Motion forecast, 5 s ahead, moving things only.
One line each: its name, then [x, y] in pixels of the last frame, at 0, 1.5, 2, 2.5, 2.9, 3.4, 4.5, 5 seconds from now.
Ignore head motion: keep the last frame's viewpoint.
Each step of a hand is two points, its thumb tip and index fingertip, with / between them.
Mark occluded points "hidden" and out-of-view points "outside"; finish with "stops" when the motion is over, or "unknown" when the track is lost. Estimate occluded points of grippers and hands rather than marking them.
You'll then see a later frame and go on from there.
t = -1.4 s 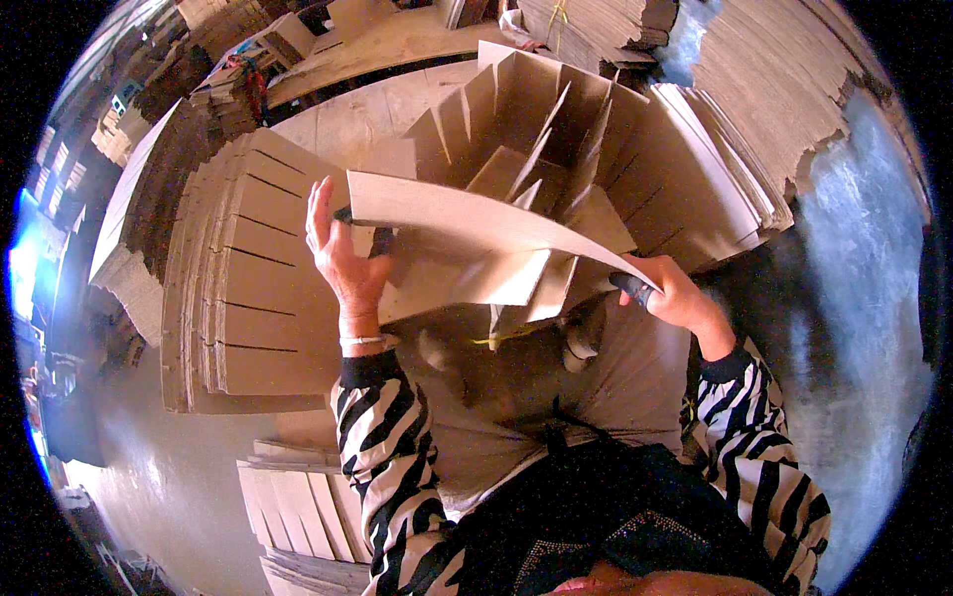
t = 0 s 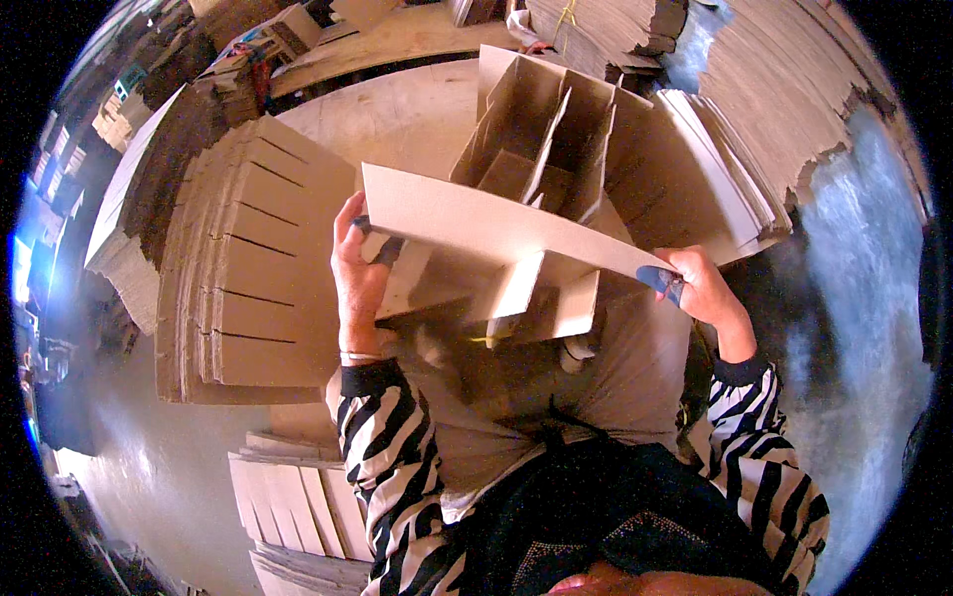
cardboard divider grid: [536, 186] [506, 171] [537, 169] [507, 157] [516, 151] [480, 180] [481, 179] [457, 183]
short slotted cardboard sheet: [506, 246] [450, 249] [459, 252] [425, 250] [433, 257] [424, 270] [410, 275] [402, 280]
short slotted cardboard sheet: [677, 186] [677, 186] [677, 186] [677, 186] [678, 203] [664, 197] [664, 191] [664, 95]
left hand: [393, 243]/[379, 205] [358, 249]/[362, 238] [318, 240]/[306, 216] [352, 197]/[344, 167] [353, 208]/[349, 181] [375, 203]/[364, 185] [368, 202]/[364, 179] [346, 219]/[335, 197]
right hand: [656, 275]/[647, 276] [555, 283]/[553, 271] [551, 286]/[547, 255] [746, 222]/[751, 188] [728, 228]/[743, 204] [740, 225]/[750, 210] [738, 215]/[741, 208] [785, 134]/[780, 122]

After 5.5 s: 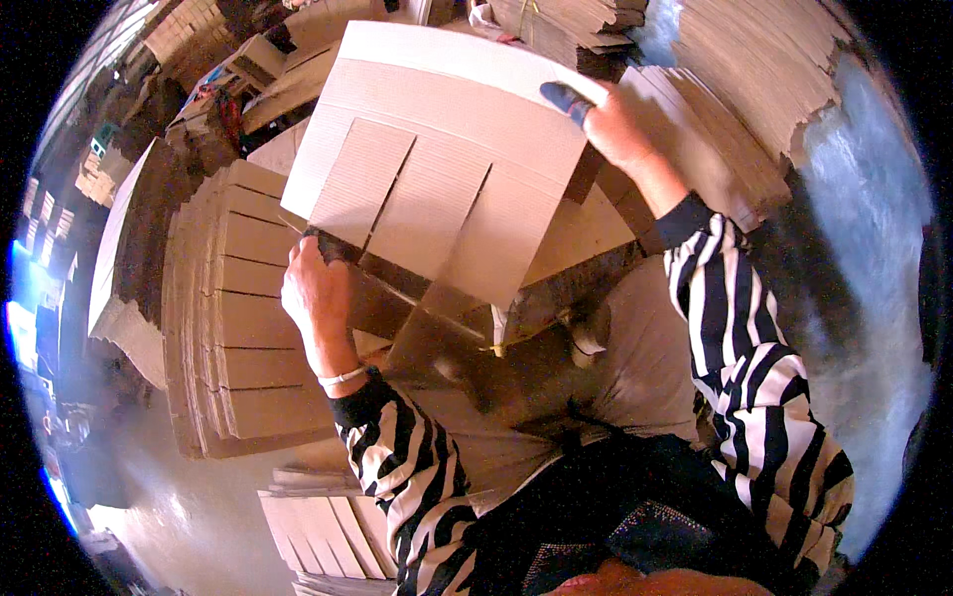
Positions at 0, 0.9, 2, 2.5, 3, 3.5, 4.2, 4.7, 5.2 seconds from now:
cardboard divider grid: [399, 298] [423, 290] [420, 287] [428, 284] [458, 201] [483, 192] [473, 191] [434, 226] [448, 236]
short slotted cardboard sheet: [395, 310] [413, 313] [410, 323] [413, 326] [416, 314] [400, 325] [403, 323] [395, 331] [400, 333]
short slotted cardboard sheet: [439, 156] [447, 156] [474, 147] [458, 164] [426, 251] [433, 272] stops
short slotted cardboard sheet: [692, 171] [692, 171] [692, 171] [692, 171] [692, 171] [692, 171] [655, 167] [520, 75] [516, 116]
left hand: [328, 262]/[316, 245] [320, 257]/[300, 228] [344, 260]/[333, 247] [318, 253]/[306, 248] [324, 249]/[313, 232] [314, 253]/[313, 237] [315, 254]/[315, 238] [311, 257]/[312, 234] [323, 253]/[324, 233]
right hand: [552, 94]/[548, 82] [582, 131]/[567, 89] [600, 124]/[591, 85] [557, 157]/[540, 119] [529, 277]/[530, 267] [719, 212]/[729, 167] [670, 174]/[683, 157] [631, 104]/[638, 85] [590, 124]/[583, 103]

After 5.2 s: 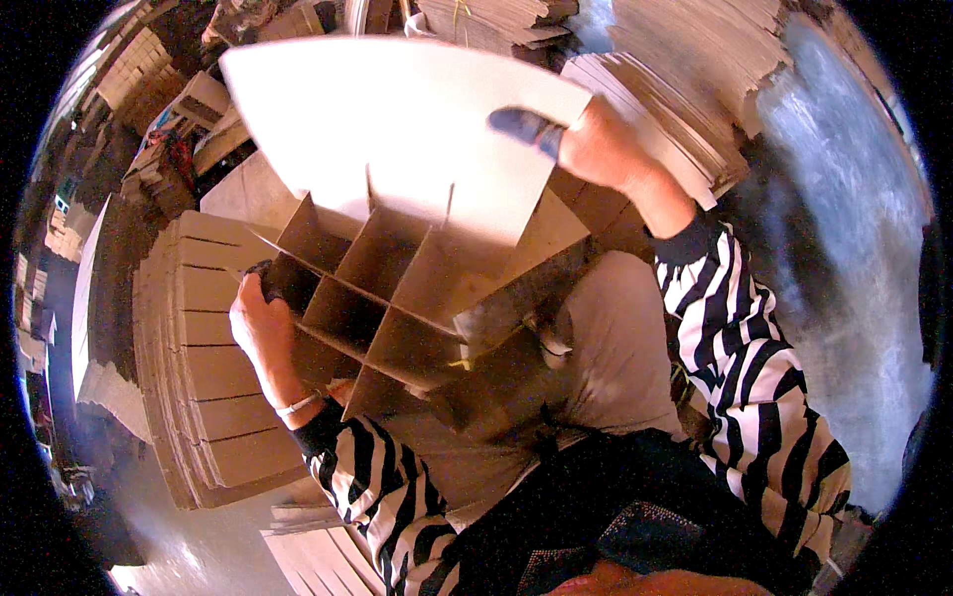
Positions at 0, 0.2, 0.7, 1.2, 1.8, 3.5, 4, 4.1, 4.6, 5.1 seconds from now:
cardboard divider grid: [380, 268] [388, 251] [398, 228] [411, 214] [389, 230] [403, 240] [397, 230] stops
short slotted cardboard sheet: [410, 142] [400, 182] [406, 229] [401, 243] stops
short slotted cardboard sheet: [625, 179] [625, 179] [625, 179] [639, 142] [585, 38] [466, 118] [450, 140] [445, 141] [428, 159] [447, 152]
left hand: [269, 298]/[268, 277] [269, 294]/[267, 272] [265, 300]/[263, 276] [270, 293]/[270, 270] [258, 309]/[256, 287] [250, 319]/[247, 297] [272, 293]/[272, 266] [271, 294]/[271, 267] [269, 297]/[269, 275] [268, 300]/[268, 279]
right hand: [508, 129]/[501, 107] [490, 206]/[471, 184] [506, 255]/[491, 226] [701, 132]/[694, 96] [700, 55]/[706, 32] [481, 175]/[468, 145] [507, 202]/[494, 176] [528, 191]/[520, 170] [508, 212]/[506, 199] [515, 161]/[524, 152]

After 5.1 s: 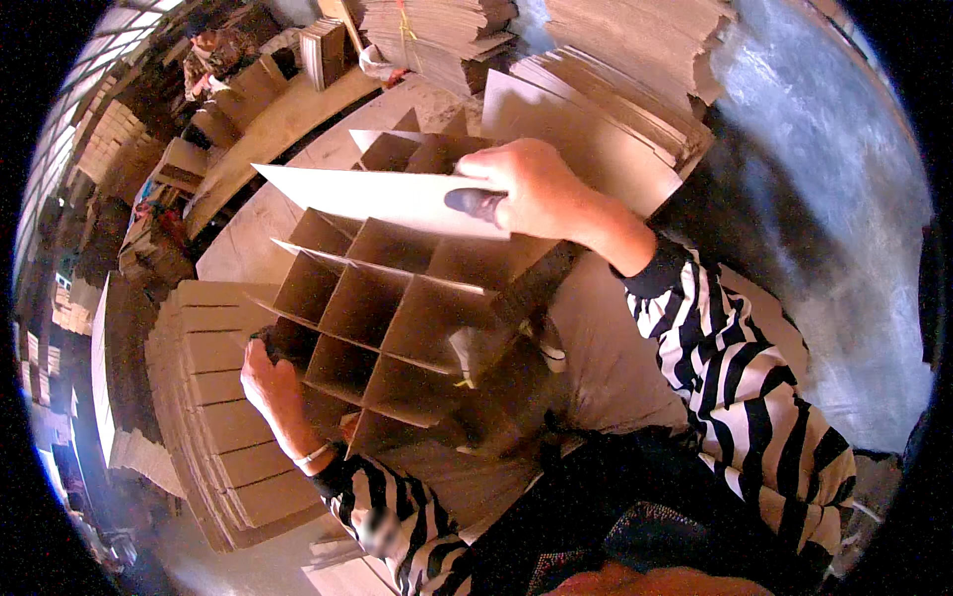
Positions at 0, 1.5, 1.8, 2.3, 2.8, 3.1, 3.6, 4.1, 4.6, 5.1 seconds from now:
cardboard divider grid: [380, 276] [451, 268] [459, 268] [442, 226] [431, 238] [426, 241] [407, 253] [407, 268] [416, 249] [412, 257]
short slotted cardboard sheet: [395, 209] [398, 210] [391, 200] [408, 246] stops
short slotted cardboard sheet: [581, 142] [581, 142] [581, 142] [581, 142] [582, 143] [544, 145] [474, 69] [445, 121] [431, 144] [427, 145]
left hand: [274, 358]/[271, 340] [429, 274]/[424, 266] [408, 257]/[398, 242] [282, 273]/[270, 248] [300, 297]/[293, 298] [290, 309]/[281, 302] [296, 310]/[295, 297] [296, 321]/[291, 306] [347, 226]/[338, 203] [348, 227]/[341, 211]
right hand: [465, 199]/[473, 187] [456, 211]/[454, 201] [457, 215]/[452, 203] [586, 179]/[588, 124] [643, 146]/[636, 125] [587, 168]/[589, 149] [618, 61]/[603, 56] [523, 97]/[514, 87] [525, 169]/[507, 156] [522, 165]/[512, 159]

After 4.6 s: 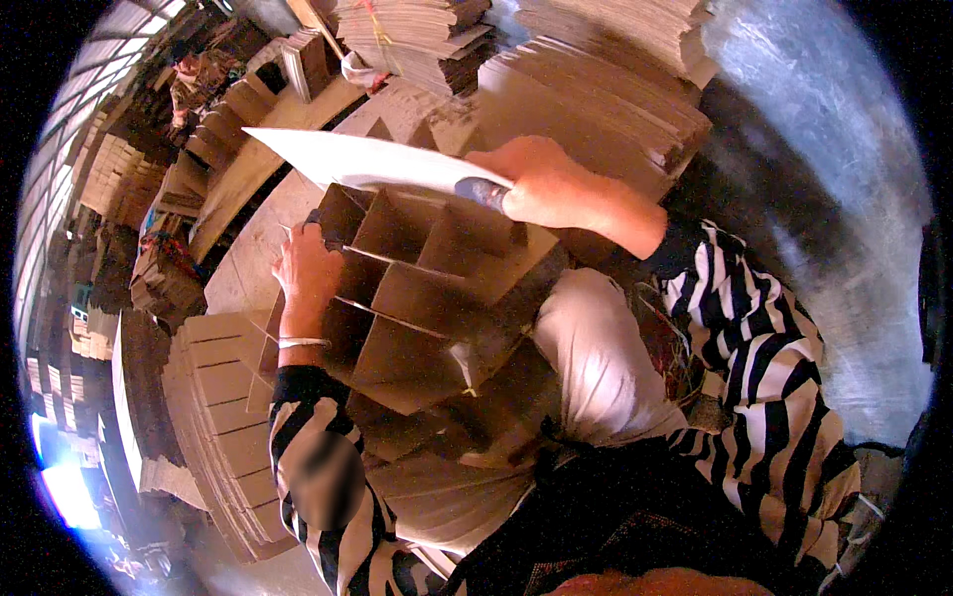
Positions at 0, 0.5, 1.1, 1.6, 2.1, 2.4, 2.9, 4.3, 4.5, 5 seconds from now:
cardboard divider grid: [390, 276] [387, 284] [382, 290] [382, 282] [250, 503] outside [448, 572] [443, 555] stops
short slotted cardboard sheet: [387, 171] [387, 170] [413, 221] hidden hidden hidden hidden hidden hidden hidden
short slotted cardboard sheet: [573, 134] [573, 134] [573, 134] [573, 134] [558, 144] [550, 141] [425, 173] [349, 292] [327, 269] [323, 255]
bunch of long slotted cardboard sheets: [238, 425] [238, 425] [238, 425] [238, 425] [238, 425] [238, 425] [238, 425] [238, 425] [238, 425] [222, 376]
left hand: [324, 257]/[314, 234] [325, 258]/[318, 242] [215, 382]/[212, 389] [374, 341]/[344, 290] [218, 595]/[214, 571] outside outside [235, 358]/[216, 359] [211, 370]/[201, 370] [199, 369]/[195, 364]
right hand: [484, 188]/[465, 175] [483, 182]/[475, 174] [554, 142]/[543, 157] [456, 234]/[443, 202] [634, 122]/[632, 88] [632, 91]/[618, 58] [539, 120]/[533, 78] [437, 264]/[429, 245] [421, 250]/[416, 236] [412, 242]/[409, 234]

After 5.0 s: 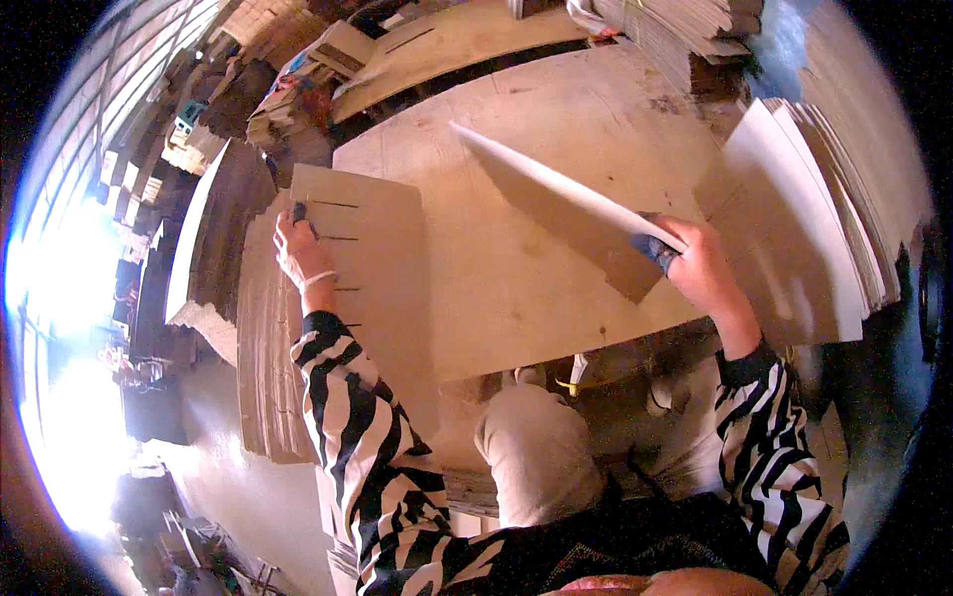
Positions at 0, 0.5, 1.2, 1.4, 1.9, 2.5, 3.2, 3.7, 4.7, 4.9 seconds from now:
short slotted cardboard sheet: [573, 209] [654, 161] [711, 165] [742, 167] [815, 193] [777, 214] [811, 205] [749, 189] [699, 213] [698, 227]
bunch of long slotted cardboard sheets: [365, 283] [399, 277] [429, 274] [439, 278] [482, 270] [503, 295] [531, 289] [569, 292] [525, 318] [518, 324]
left hand: [308, 234]/[306, 227] [358, 211]/[344, 206] [404, 195]/[396, 185] [417, 203]/[404, 198] [489, 209]/[479, 200] [509, 203]/[512, 200] [554, 182]/[555, 186] [579, 190]/[588, 185] [485, 207]/[477, 193] [486, 200]/[480, 190]
right hand: [648, 241]/[644, 228] [664, 237]/[656, 209] [667, 248]/[664, 217] [677, 247]/[678, 215] [713, 242]/[715, 212] [699, 252]/[701, 236] [723, 244]/[723, 221] [698, 253]/[696, 224] [703, 294]/[698, 263] [696, 309]/[686, 270]

